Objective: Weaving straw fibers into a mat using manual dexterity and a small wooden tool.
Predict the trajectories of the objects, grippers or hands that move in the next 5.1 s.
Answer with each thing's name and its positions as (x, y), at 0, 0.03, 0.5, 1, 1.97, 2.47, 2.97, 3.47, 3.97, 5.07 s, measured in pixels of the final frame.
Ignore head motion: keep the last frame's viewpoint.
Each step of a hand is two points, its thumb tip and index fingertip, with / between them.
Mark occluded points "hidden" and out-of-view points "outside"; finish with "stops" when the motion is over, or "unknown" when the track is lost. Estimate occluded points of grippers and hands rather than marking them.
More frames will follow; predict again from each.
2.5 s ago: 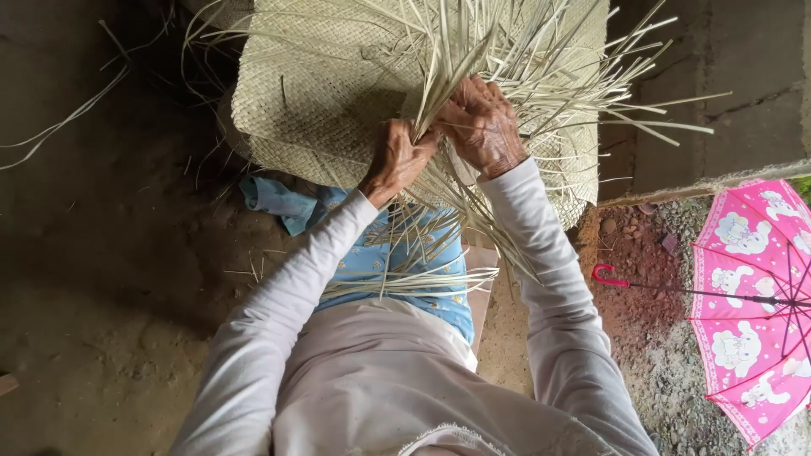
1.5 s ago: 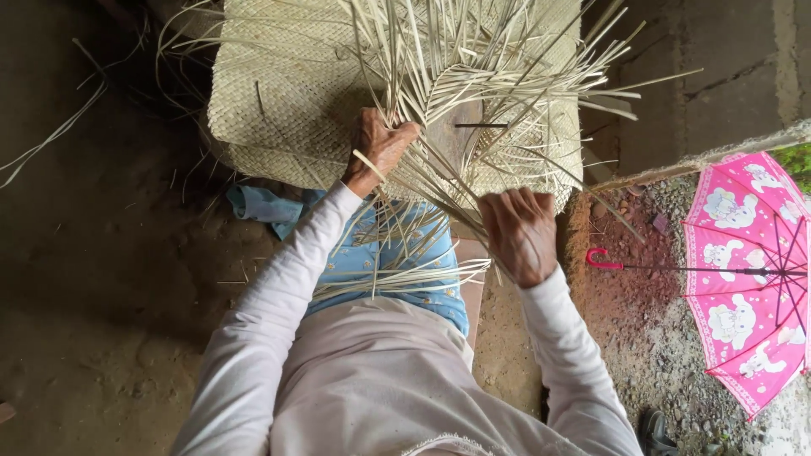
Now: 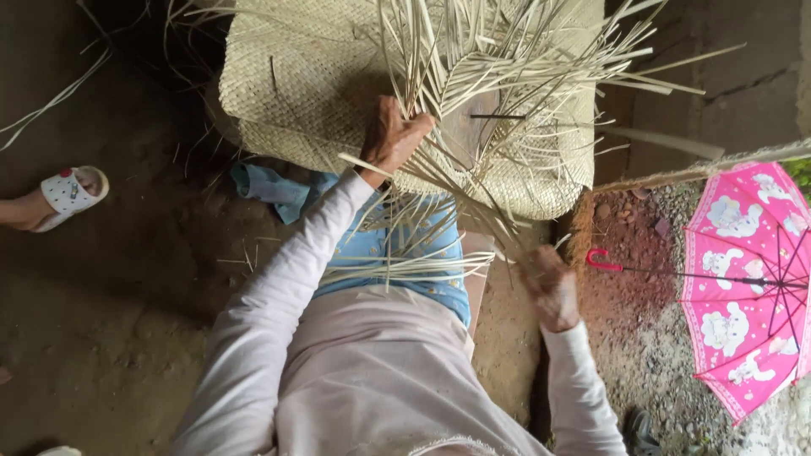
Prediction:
partly woven straw piece with loose ends: (456, 91) (457, 86) (452, 91) (449, 91) (453, 83) (441, 84) (445, 91) (458, 105) stops
bundle of straw strips joined at one end: hidden hidden hidden (349, 253) hidden hidden hidden (349, 327) (371, 291) (424, 268)
left hand: (422, 118)/(409, 124) (421, 119)/(408, 122) (419, 119)/(402, 114) (408, 113)/(402, 115) (415, 113)/(404, 111) (390, 132)/(414, 136) (388, 180)/(378, 151) (293, 153)/(312, 163) (265, 282)/(261, 296) (482, 303)/(499, 272)
right hand: (523, 260)/(520, 265) (530, 261)/(525, 261) (602, 265)/(603, 267) (517, 260)/(513, 260) (497, 306)/(496, 307) unknown

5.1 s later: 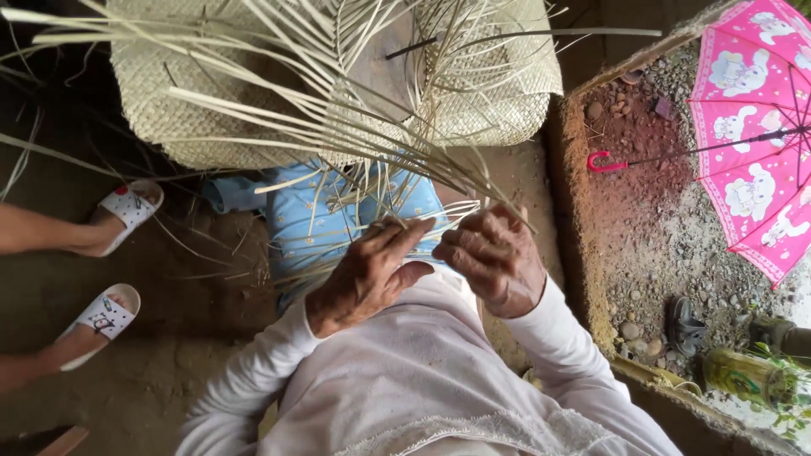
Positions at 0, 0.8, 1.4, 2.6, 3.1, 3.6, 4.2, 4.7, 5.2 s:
partly woven straw piece with loose ends: (361, 53) (361, 53) (361, 53) (361, 53) (361, 53) (329, 49) (338, 47) (345, 42) (344, 38)
bundle of straw strips joined at one end: (380, 243) (387, 252) (381, 261) (370, 266) stops
single long straw strip: (433, 232) (460, 206) (412, 235) (345, 254) (245, 183) (287, 179) (287, 175) (317, 161) hidden
left hand: (431, 267)/(439, 230) (425, 237)/(409, 249) (379, 292)/(376, 233) (252, 282)/(254, 287) (220, 180)/(230, 177) (269, 185)/(274, 191) (282, 187)/(285, 185) (316, 152)/(316, 150) (305, 147)/(308, 156)
right hand: (444, 252)/(434, 254) (530, 229)/(527, 204) (482, 242)/(481, 242) (585, 180)/(587, 208) (406, 82)/(393, 94) (302, 140)/(303, 142) (311, 125)/(319, 131) (309, 133)/(320, 134) outside

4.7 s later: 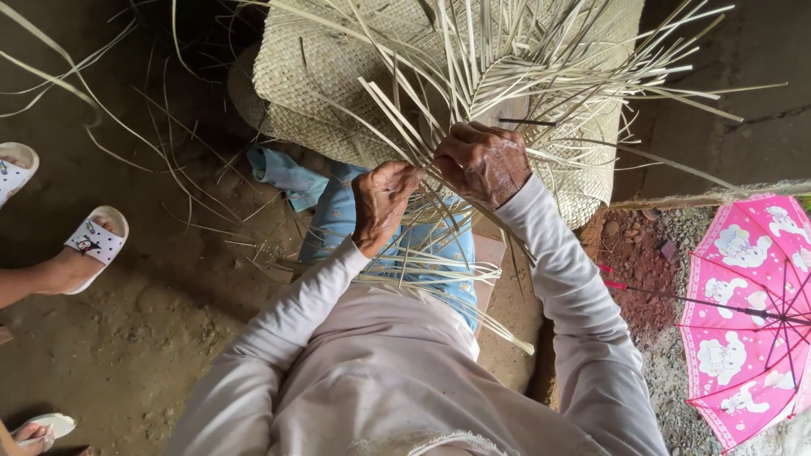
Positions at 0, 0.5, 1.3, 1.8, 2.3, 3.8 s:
right hand: (437, 157)/(444, 161) outside (447, 164)/(445, 151) (411, 172)/(410, 174) (403, 153)/(414, 147) (427, 153)/(429, 150)

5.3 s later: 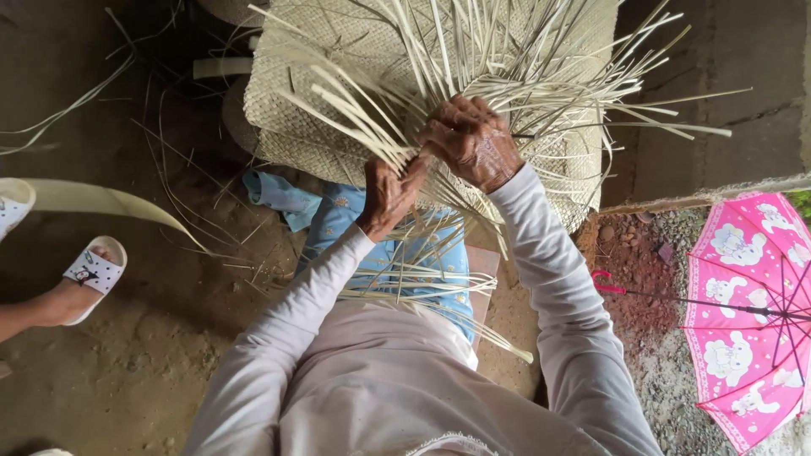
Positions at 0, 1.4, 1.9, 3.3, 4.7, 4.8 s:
left hand: (415, 158)/(415, 165) (410, 155)/(410, 166) (407, 154)/(401, 171) (359, 207)/(357, 205) (395, 184)/(396, 189) (397, 182)/(397, 188)
right hand: (415, 148)/(429, 138) (553, 278)/(551, 281) (494, 303)/(494, 306) (412, 175)/(419, 174) (421, 184)/(411, 168) (411, 177)/(403, 173)

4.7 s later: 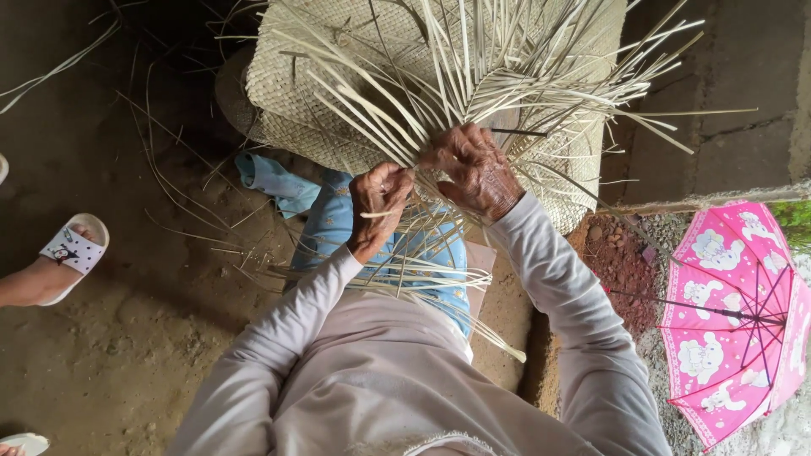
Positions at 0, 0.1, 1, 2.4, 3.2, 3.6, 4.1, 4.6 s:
partly woven straw piece with loose ends: (476, 101) (477, 102) (477, 102) (477, 99) (478, 103) (479, 101) (472, 104) (472, 118)
bundle of long thin straw strips: hidden hidden hidden hidden hidden (298, 149) (385, 354) (373, 299)
left hand: (406, 174)/(407, 180) (409, 173)/(408, 179) (412, 174)/(410, 176) (419, 167)/(418, 172) (410, 163)/(414, 173) (415, 164)/(417, 164) (417, 156)/(413, 164) (417, 152)/(411, 168)
right hand: (433, 176)/(425, 159) (425, 169)/(418, 164) (413, 164)/(411, 162) (411, 157)/(415, 154) (418, 168)/(415, 164) (410, 167)/(412, 163) (460, 288)/(432, 197) (503, 304)/(504, 296)

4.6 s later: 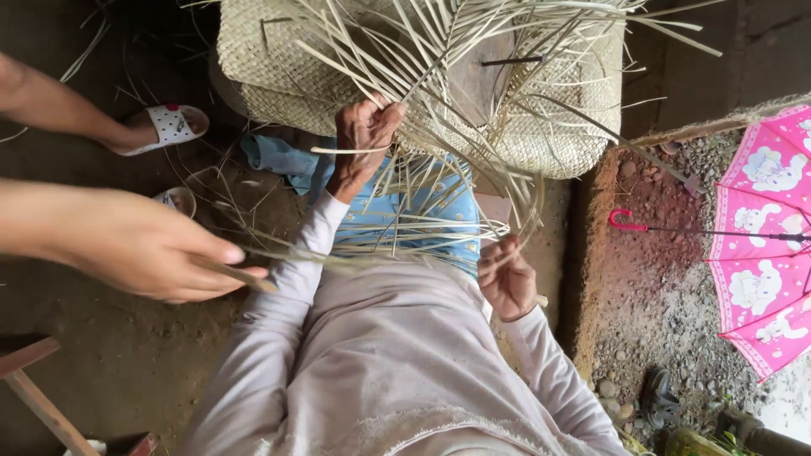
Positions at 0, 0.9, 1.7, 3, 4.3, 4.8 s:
partly woven straw piece with loose ends: (454, 53) (466, 38) (460, 49) (456, 37) stops
bundle of long thin straw strips: (374, 262) (362, 260) (362, 260) (362, 260) (345, 251) (379, 223)
single thin straw strip: hidden hidden hidden hidden (264, 257) (337, 137)
left hand: (397, 101)/(394, 121) (406, 102)/(404, 125) (401, 111)/(400, 128) (355, 162)/(352, 151) (338, 293)/(328, 302) (380, 128)/(365, 100)
right hand: (511, 254)/(512, 245) (422, 82)/(416, 83) (484, 163)/(488, 164) outside (409, 260)/(406, 220) (537, 138)/(530, 92)

